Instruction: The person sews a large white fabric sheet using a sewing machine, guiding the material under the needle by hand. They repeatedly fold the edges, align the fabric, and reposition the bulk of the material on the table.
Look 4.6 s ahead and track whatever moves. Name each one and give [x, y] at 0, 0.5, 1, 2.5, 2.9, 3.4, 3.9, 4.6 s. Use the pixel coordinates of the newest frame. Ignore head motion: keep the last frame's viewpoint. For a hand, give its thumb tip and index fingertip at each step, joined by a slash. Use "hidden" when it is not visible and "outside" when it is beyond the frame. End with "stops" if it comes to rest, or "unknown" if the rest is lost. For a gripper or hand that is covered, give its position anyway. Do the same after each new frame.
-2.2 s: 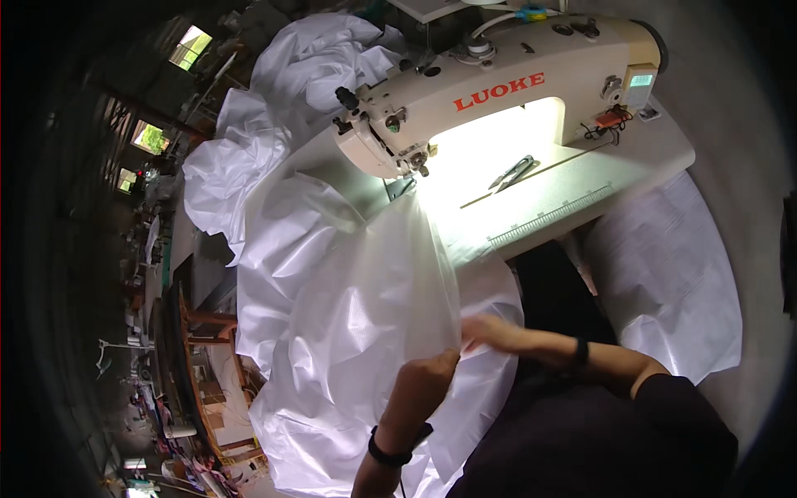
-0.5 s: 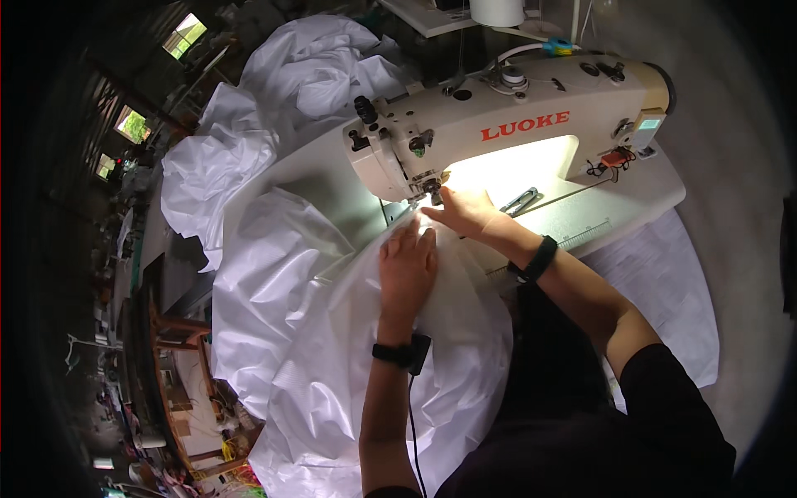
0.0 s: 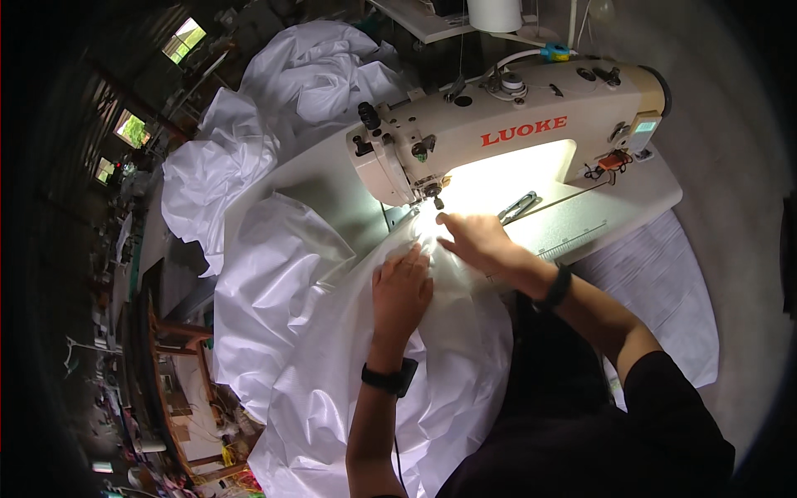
left hand: [428, 278]/[424, 257] [430, 258]/[425, 237] [430, 250]/[423, 223] [427, 245]/[424, 226] [427, 250]/[426, 234] [414, 249]/[419, 221] [423, 246]/[423, 228] [428, 251]/[423, 229]
right hand: [441, 245]/[441, 227] [455, 228]/[452, 217] [423, 208]/[443, 207] [426, 221]/[436, 217] [435, 225]/[448, 213] [429, 224]/[434, 219] [451, 248]/[461, 237] [447, 253]/[456, 247]

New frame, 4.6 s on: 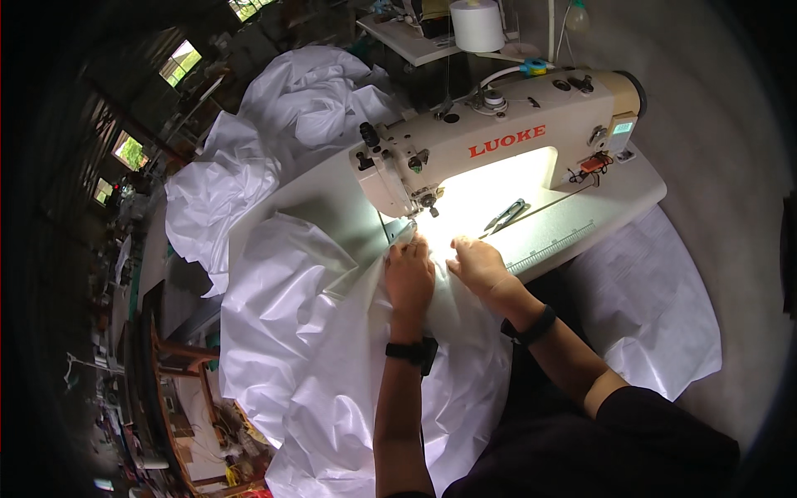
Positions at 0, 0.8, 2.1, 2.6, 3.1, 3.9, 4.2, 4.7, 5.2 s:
large white fabric sheet: [345, 349] [344, 347] [343, 348] [338, 344] [340, 347] [328, 350] [339, 344] [366, 364] [351, 369]
left hand: [428, 259]/[422, 239] [426, 252]/[421, 229] [423, 262]/[423, 238] [421, 268]/[422, 240] [420, 264]/[420, 243] [398, 250]/[406, 236] [376, 297]/[374, 279] [436, 371]/[431, 363] [416, 397]/[406, 390]
right hand: [445, 260]/[454, 254] [442, 259]/[442, 259] [437, 246]/[440, 243] [440, 250]/[438, 249] [430, 252]/[428, 241] [424, 266]/[416, 248] [432, 270]/[425, 253] [494, 321]/[488, 310] [473, 384]/[471, 370]

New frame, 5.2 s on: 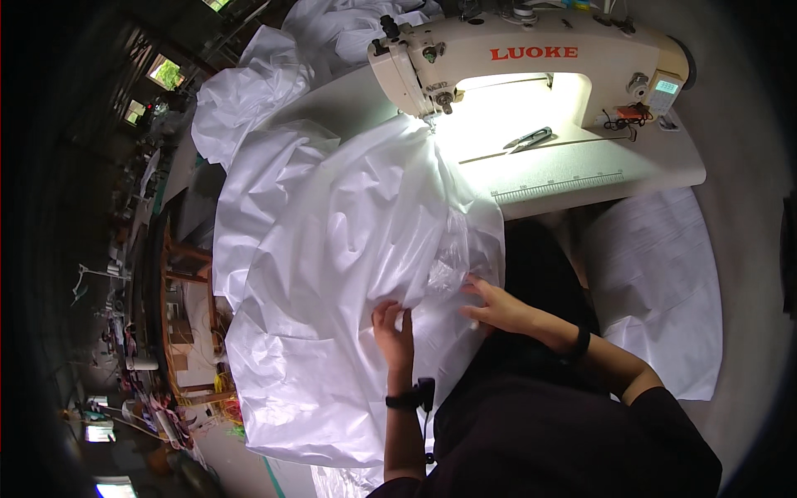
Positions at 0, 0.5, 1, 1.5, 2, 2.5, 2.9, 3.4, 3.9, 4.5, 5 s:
large white fabric sheet: [342, 268] [344, 268] [347, 269] [353, 271] [346, 282] [347, 300] [350, 291] [339, 269] [337, 240] [334, 215] [324, 223]
left hand: [404, 315]/[395, 304] [400, 350]/[398, 351] [438, 388]/[441, 381] [401, 368]/[399, 367] [429, 375]/[428, 370] [462, 371]/[464, 364] [458, 378]/[460, 362] [484, 365]/[488, 364] [396, 285]/[379, 264] [308, 197]/[295, 177] [266, 234]/[233, 232]
right hand: [463, 311]/[466, 297] [480, 360]/[480, 356] [459, 421]/[460, 418] [478, 344]/[488, 337] [488, 422]/[509, 417] [494, 424]/[514, 414] [472, 406]/[480, 396] [462, 226]/[470, 192] [469, 238]/[464, 203] [453, 187]/[458, 176] [492, 329]/[479, 314]

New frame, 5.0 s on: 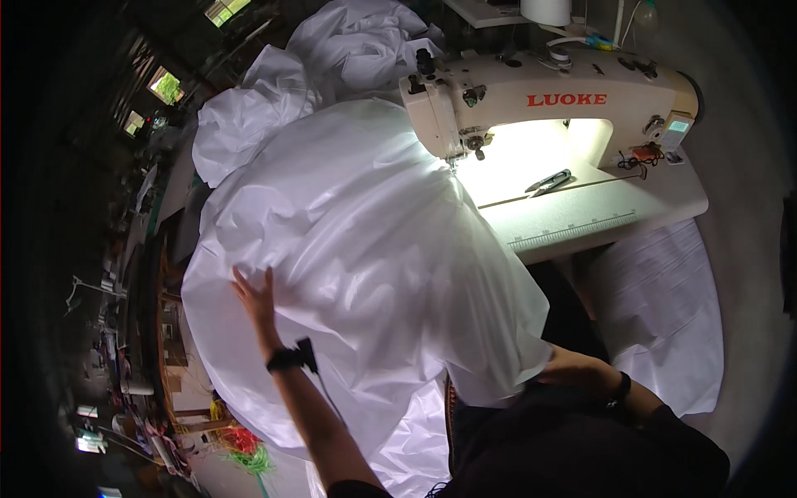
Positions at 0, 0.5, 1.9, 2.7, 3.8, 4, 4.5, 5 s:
large white fabric sheet: [342, 261] [365, 243] [356, 289] [363, 288] [369, 294] [373, 301] stops
left hand: [275, 267]/[240, 262] [275, 270]/[272, 269] [463, 400]/[454, 384] [373, 378]/[374, 375] [461, 413]/[454, 408] [462, 418]/[455, 408] [437, 410]/[435, 402] [468, 410]/[468, 404]
right hand: [515, 369]/[501, 354] [557, 334]/[558, 325] [513, 411]/[515, 403] [532, 407]/[536, 403] [504, 413]/[503, 420] [509, 392]/[495, 399] [529, 390]/[532, 397] [495, 440]/[497, 430]

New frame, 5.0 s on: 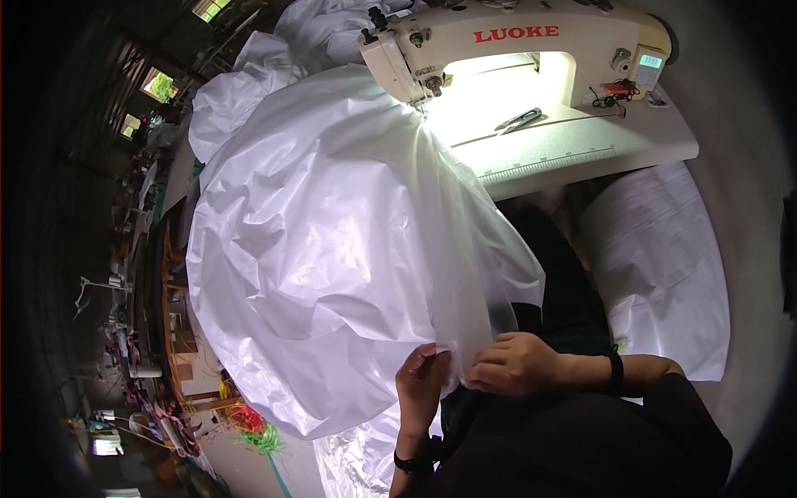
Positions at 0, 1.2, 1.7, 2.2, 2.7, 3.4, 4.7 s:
left hand: [444, 356]/[444, 349] [475, 348]/[480, 339] [485, 343]/[487, 337] [491, 342]/[491, 335] [483, 349]/[479, 339] [502, 340]/[497, 334] [487, 335]/[490, 332]
right hand: [473, 388]/[474, 376] [502, 428]/[482, 416] [536, 297]/[531, 273] [523, 340]/[527, 341] [519, 329]/[518, 322] [529, 314]/[533, 300] [466, 217]/[458, 214]

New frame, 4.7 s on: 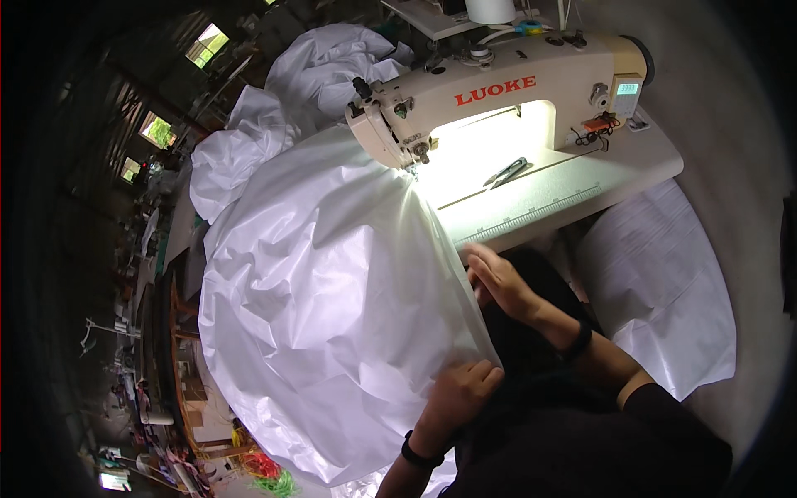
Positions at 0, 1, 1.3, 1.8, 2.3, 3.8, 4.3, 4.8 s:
large white fabric sheet: [339, 299] [325, 285] [325, 285] [322, 290] [324, 288] [308, 272] [319, 270] [307, 283]
left hand: [490, 380]/[493, 378] [407, 265]/[391, 241] [432, 268]/[419, 254] [459, 302]/[462, 290] [479, 310]/[475, 299] [352, 216]/[338, 200] [472, 314]/[475, 304] [427, 363]/[418, 352]
right hand: [464, 271]/[456, 268] [448, 254]/[441, 225] [441, 229]/[440, 217] [458, 269]/[451, 242] [467, 261]/[462, 235] [427, 217]/[426, 204] [431, 216]/[427, 197] [445, 303]/[444, 304]

